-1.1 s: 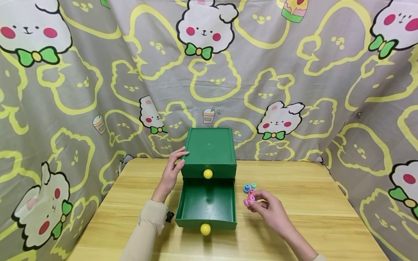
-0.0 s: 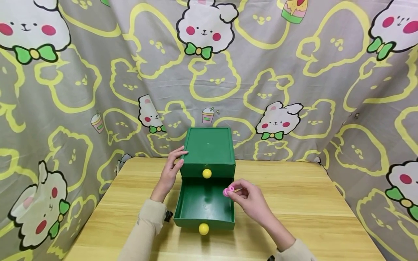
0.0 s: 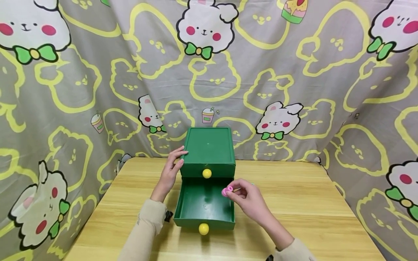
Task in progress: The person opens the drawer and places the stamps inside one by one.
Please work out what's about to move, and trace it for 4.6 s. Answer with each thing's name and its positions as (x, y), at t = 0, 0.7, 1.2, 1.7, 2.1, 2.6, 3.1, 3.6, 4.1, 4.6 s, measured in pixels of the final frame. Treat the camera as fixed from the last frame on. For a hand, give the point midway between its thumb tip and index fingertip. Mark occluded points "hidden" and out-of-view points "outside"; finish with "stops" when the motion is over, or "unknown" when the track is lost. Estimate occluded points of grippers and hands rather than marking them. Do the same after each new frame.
pink stamp: (227, 191) (207, 189) (198, 190) (192, 192) (194, 195) stops
right hand: (226, 193) (206, 191) (196, 191) (189, 195) (192, 197) (193, 201) (192, 198) (192, 197) (195, 197) (204, 196)

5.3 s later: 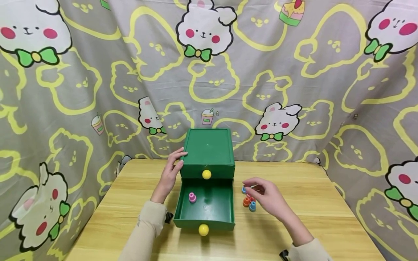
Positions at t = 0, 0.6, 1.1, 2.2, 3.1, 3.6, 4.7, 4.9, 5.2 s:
light blue stamp: (252, 206) (252, 206) (252, 206) (253, 206) (255, 199) (257, 193) (242, 189) (239, 189) (232, 189)
right hand: (244, 188) (259, 200) (254, 207) (253, 209) (256, 200) (258, 195) (243, 191) (239, 191) (234, 191)

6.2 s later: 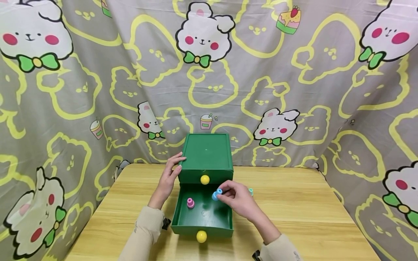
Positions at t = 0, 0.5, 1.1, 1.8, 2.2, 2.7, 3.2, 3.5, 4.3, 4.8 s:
light blue stamp: (217, 194) (208, 197) (202, 197) (199, 199) stops
right hand: (218, 196) (209, 199) (202, 199) (199, 201) (198, 203) (198, 204) (202, 199) (220, 193) (252, 195) (251, 204)

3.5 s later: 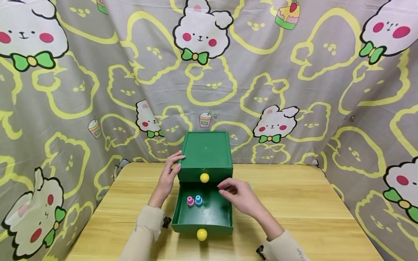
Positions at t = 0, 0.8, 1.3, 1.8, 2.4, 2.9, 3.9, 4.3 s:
red stamp: (250, 202) (250, 202) (250, 202) (251, 201) (250, 201) (253, 197) (246, 188) (234, 190)
right hand: (220, 192) (252, 193) (251, 201) (250, 203) (252, 202) (254, 197) (247, 189) (234, 192)

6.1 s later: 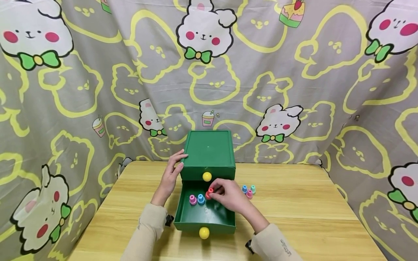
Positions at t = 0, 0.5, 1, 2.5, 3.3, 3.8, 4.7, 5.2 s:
orange stamp: (247, 204) (247, 204) (247, 204) (247, 204) (247, 204) (246, 203) (245, 196) (242, 192)
right hand: (209, 195) (209, 198) (208, 201) (236, 187) (248, 199) (246, 204) (245, 197) (243, 191)

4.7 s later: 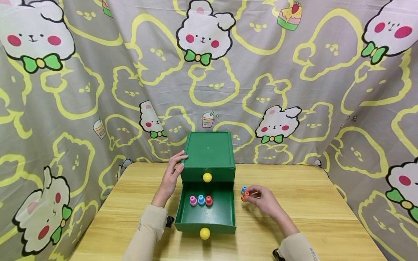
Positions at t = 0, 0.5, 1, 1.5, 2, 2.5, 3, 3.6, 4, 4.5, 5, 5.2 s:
orange stamp: (245, 196) (242, 192) (236, 193) (231, 195) (226, 198) (226, 199) (223, 201) (219, 206) stops
right hand: (245, 198) (243, 192) (236, 195) (231, 196) (226, 200) (226, 199) (224, 203) (220, 207) (220, 208) (220, 209) (220, 206) (221, 204)

